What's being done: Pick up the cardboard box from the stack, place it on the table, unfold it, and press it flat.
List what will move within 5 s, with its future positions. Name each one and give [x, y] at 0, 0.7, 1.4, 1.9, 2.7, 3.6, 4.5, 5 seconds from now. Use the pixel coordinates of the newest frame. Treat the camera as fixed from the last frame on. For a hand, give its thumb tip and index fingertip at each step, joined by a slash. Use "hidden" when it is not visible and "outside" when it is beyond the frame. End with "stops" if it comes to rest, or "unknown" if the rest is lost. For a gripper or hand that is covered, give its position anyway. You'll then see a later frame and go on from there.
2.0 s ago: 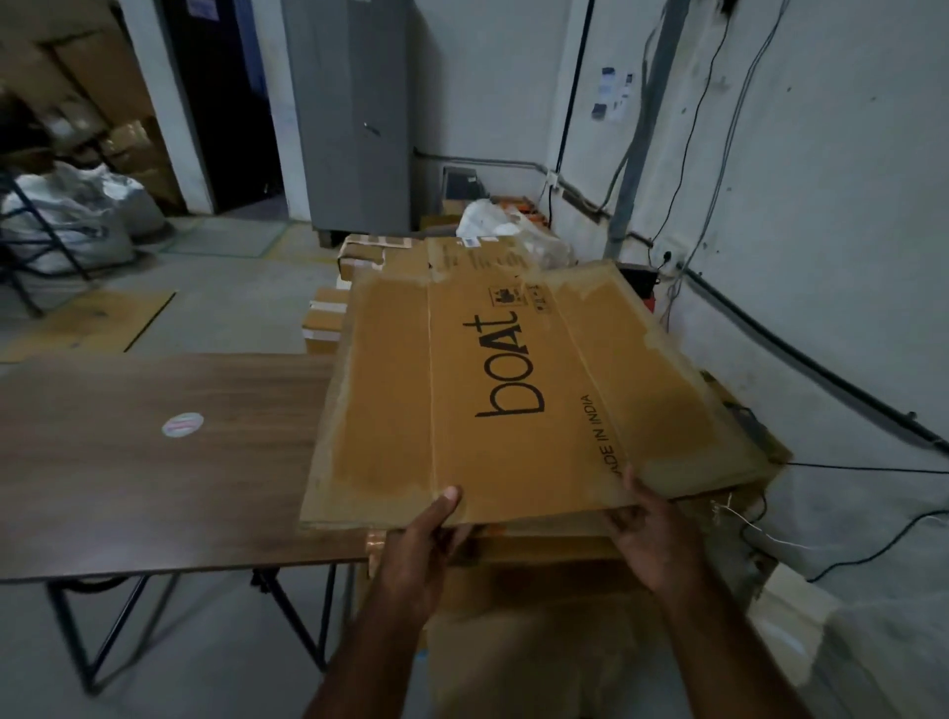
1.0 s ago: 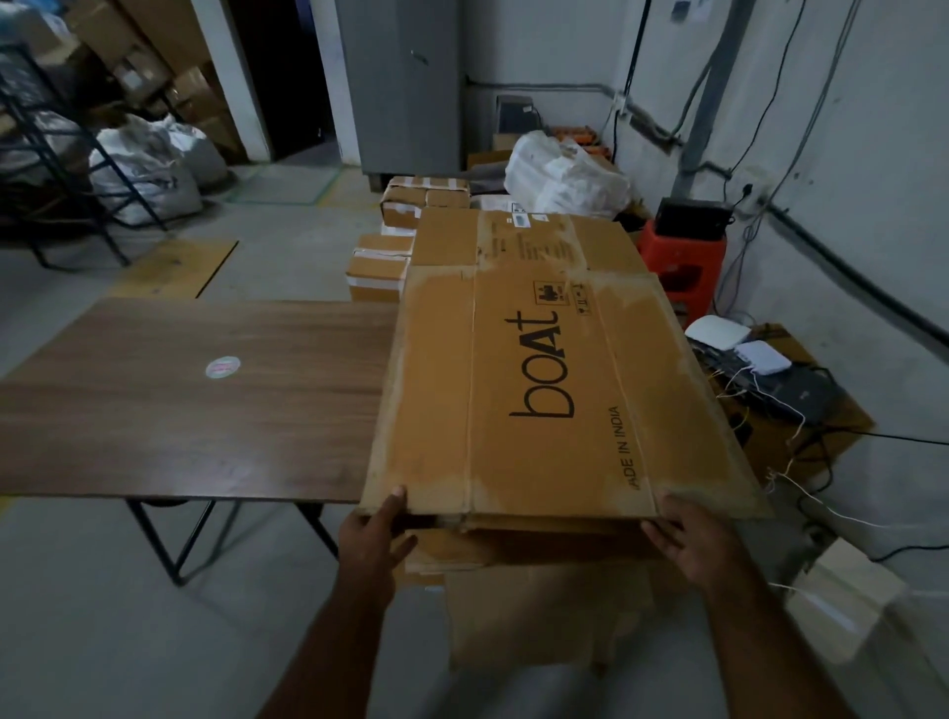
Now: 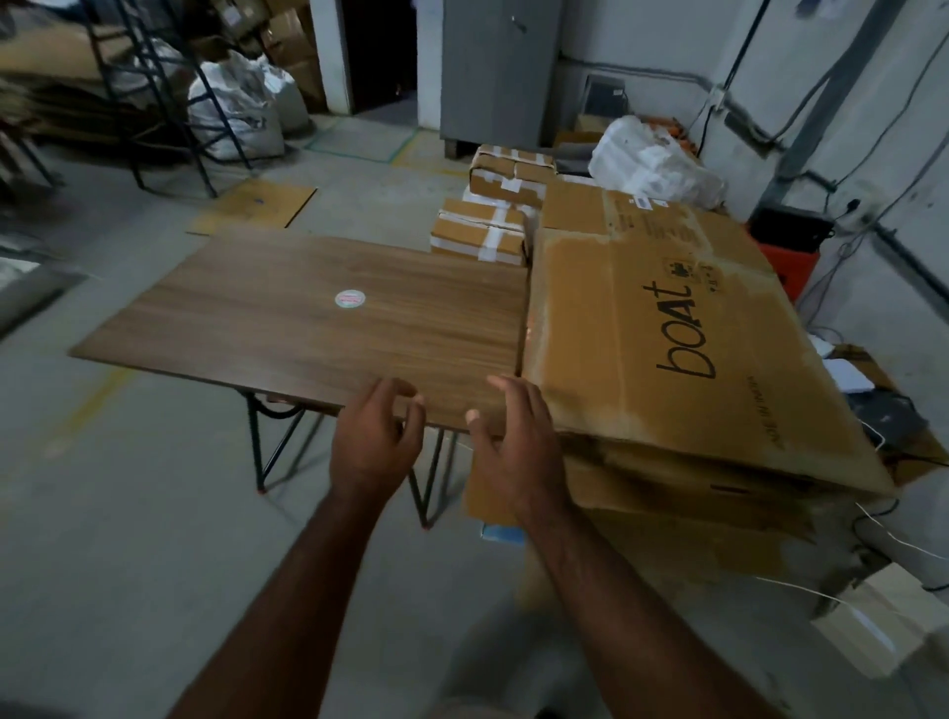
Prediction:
brown boAt carton with white stickers: hidden outside outside outside outside outside [279, 256] [295, 250]
left hand: [418, 395]/[413, 396] outside outside outside outside outside [205, 264]/[201, 258] [223, 260]/[221, 249]
right hand: [475, 408]/[491, 379] outside outside outside outside outside [262, 274]/[311, 287] [283, 269]/[326, 282]

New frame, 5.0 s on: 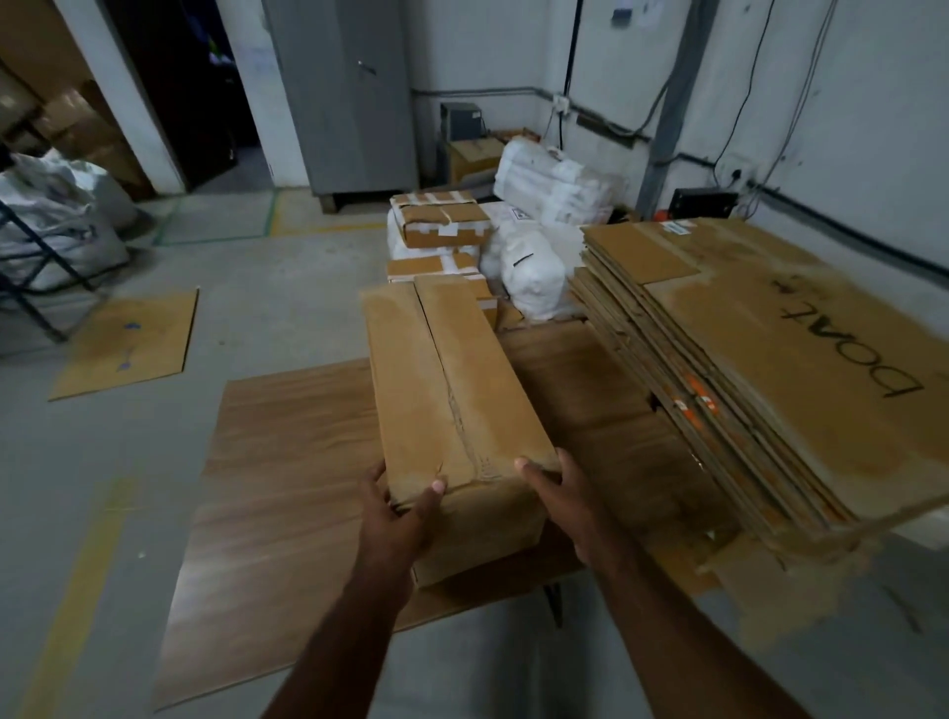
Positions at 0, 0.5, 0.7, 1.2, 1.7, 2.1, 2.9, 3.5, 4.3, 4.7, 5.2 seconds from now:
brown boAt carton with white stickers: [452, 415] [476, 400] [481, 410] [492, 410] [491, 404] [454, 418] [460, 415] [446, 392] [431, 400] [435, 407] [458, 410]
left hand: [439, 484]/[394, 462] [441, 551]/[430, 511] [446, 555]/[446, 517] [463, 502]/[471, 502] [415, 505]/[439, 501] [416, 570]/[428, 569] [412, 365]/[384, 387] [441, 343]/[402, 338] [417, 421]/[411, 390] [422, 428]/[417, 421] [406, 406]/[385, 396]
right hand: [519, 459]/[544, 446] [449, 546]/[451, 499] [464, 554]/[459, 501] [585, 432]/[619, 421] [512, 475]/[531, 408] [431, 545]/[432, 455] [496, 376]/[519, 351] [464, 396]/[487, 388] [420, 423]/[451, 392] [431, 422]/[450, 402] [425, 368]/[433, 359]

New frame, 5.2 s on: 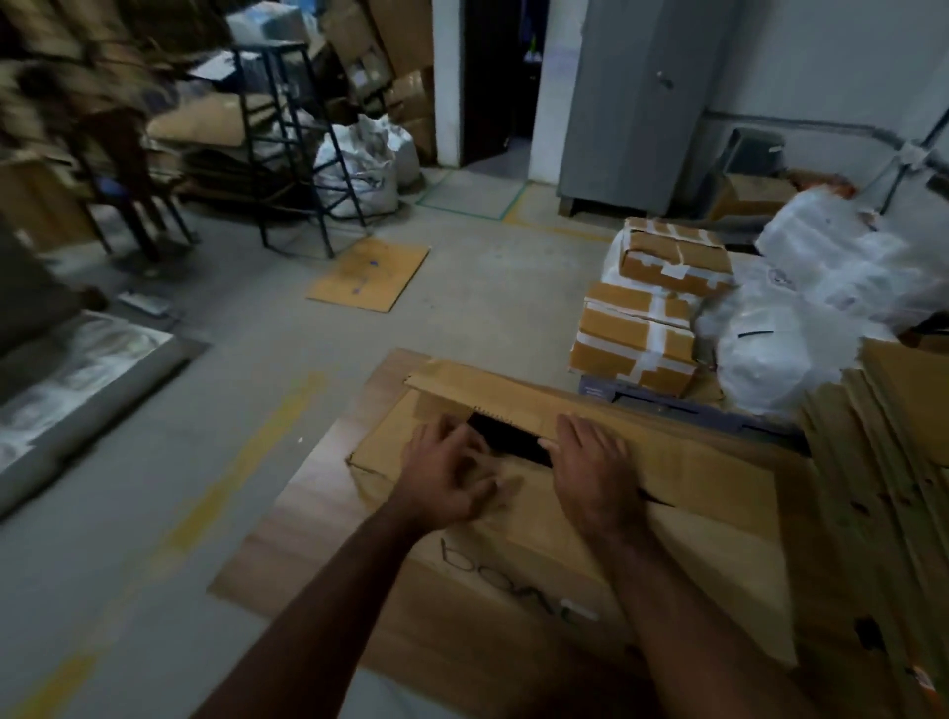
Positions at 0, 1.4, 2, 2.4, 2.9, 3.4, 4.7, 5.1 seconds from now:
brown boAt carton with white stickers: [556, 511] [586, 521] [512, 526] [512, 529] [518, 532] [569, 542] [587, 537] [543, 560]
left hand: [499, 477]/[487, 451] [407, 423]/[410, 441] [420, 393]/[424, 413] [452, 496]/[426, 432] [440, 490]/[426, 422] [456, 503]/[436, 415] [553, 710]/[561, 560] [508, 536]/[514, 498]
right hand: [545, 440]/[563, 431] [558, 466]/[575, 444] [506, 542]/[516, 544] [473, 610]/[531, 549] [641, 560]/[725, 538] [750, 593]/[833, 569] [598, 477]/[656, 416] [573, 561]/[616, 504]

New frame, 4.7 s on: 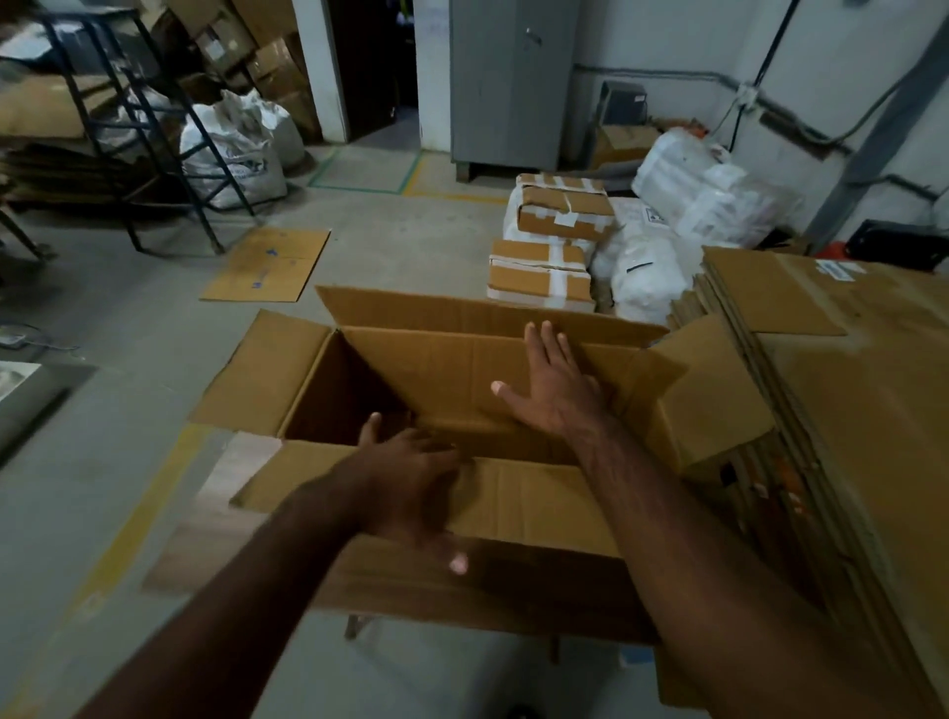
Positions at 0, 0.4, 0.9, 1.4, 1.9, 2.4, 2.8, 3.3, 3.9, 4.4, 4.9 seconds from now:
brown boAt carton with white stickers: [489, 430] [448, 447] [461, 435] [471, 416] [476, 397] [478, 426] [477, 428] [463, 446] [465, 432] [473, 428] [445, 435]
left hand: [470, 554]/[472, 455] [414, 433]/[417, 404] [364, 503]/[312, 427] [386, 467]/[314, 400] [393, 397]/[361, 360] [393, 420]/[359, 384] [452, 529]/[465, 441] [426, 511]/[425, 482] [462, 453]/[473, 378] [446, 470]/[476, 385] [437, 474]/[459, 388]
right hand: [494, 382]/[535, 323] [468, 436]/[501, 389] [580, 510]/[664, 458] [593, 465]/[665, 422] [582, 405]/[622, 369] [587, 433]/[625, 406] [504, 541]/[516, 442] [520, 502]/[523, 462] [515, 392]/[536, 349] [590, 489]/[623, 414] [636, 533]/[671, 466]

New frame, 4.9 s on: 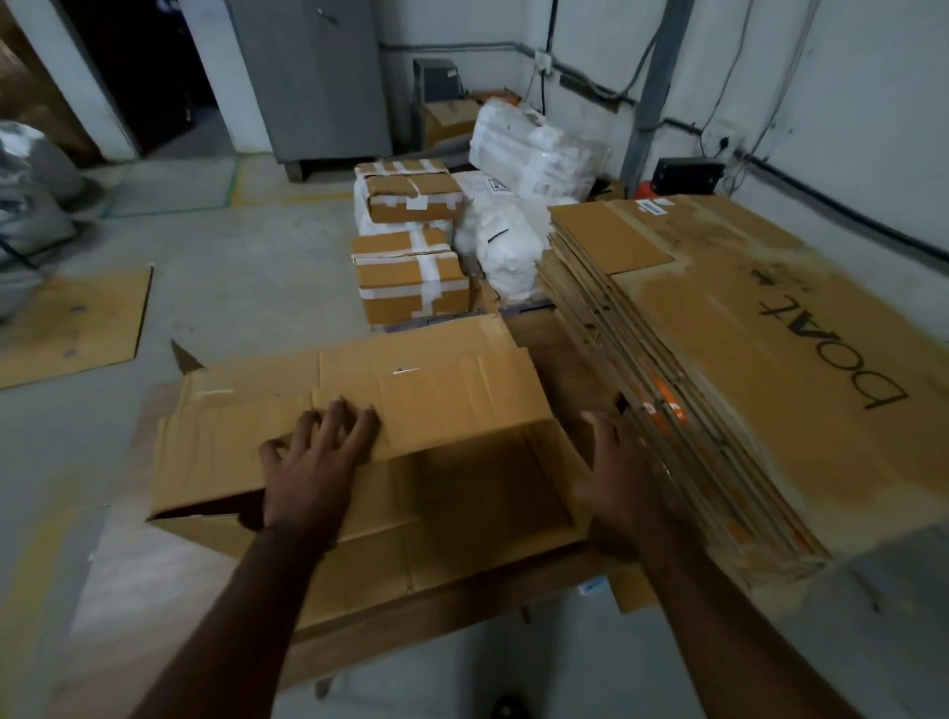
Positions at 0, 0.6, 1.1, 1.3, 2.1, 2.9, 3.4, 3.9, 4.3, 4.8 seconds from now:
brown boAt carton with white stickers: [363, 460] [417, 444] [422, 449] [398, 447] [309, 504] [306, 504] [328, 486] [382, 490] [420, 507] [398, 544]
left hand: [366, 501]/[362, 407] [370, 463]/[341, 387] [227, 506]/[178, 481] [203, 465]/[181, 479] [66, 594]/[105, 596] [109, 597]/[121, 603] [316, 676]/[334, 683] [241, 639]/[189, 633] [339, 645]/[328, 653] [353, 670]/[330, 682]
right hand: [567, 486]/[579, 415] [414, 453]/[398, 358] [406, 457]/[406, 361] [374, 422]/[381, 362] [258, 548]/[284, 499] [262, 670]/[279, 609] [369, 626]/[457, 597] [484, 617]/[509, 599] [533, 583]/[555, 574] [529, 563]/[532, 551]

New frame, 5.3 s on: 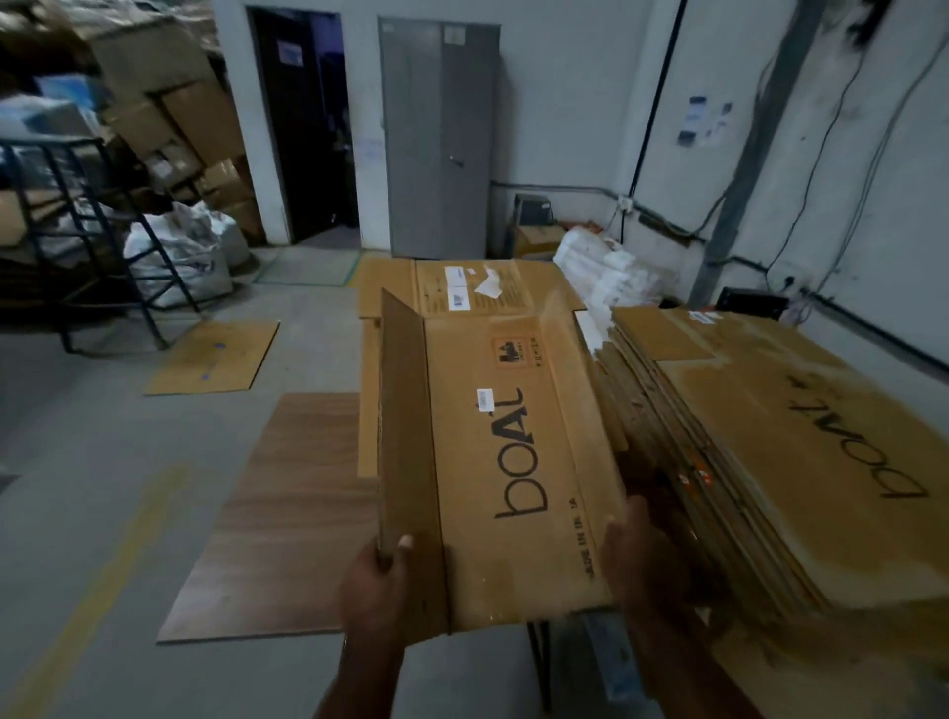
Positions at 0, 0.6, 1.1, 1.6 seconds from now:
brown boAt carton with white stickers: [489, 437] [704, 369] [900, 415] [877, 435]
left hand: [406, 535]/[400, 539] [621, 463]/[598, 459] [840, 476]/[816, 471] [816, 502]/[782, 498]
right hand: [608, 519]/[623, 517] [878, 473]/[895, 470] outside outside

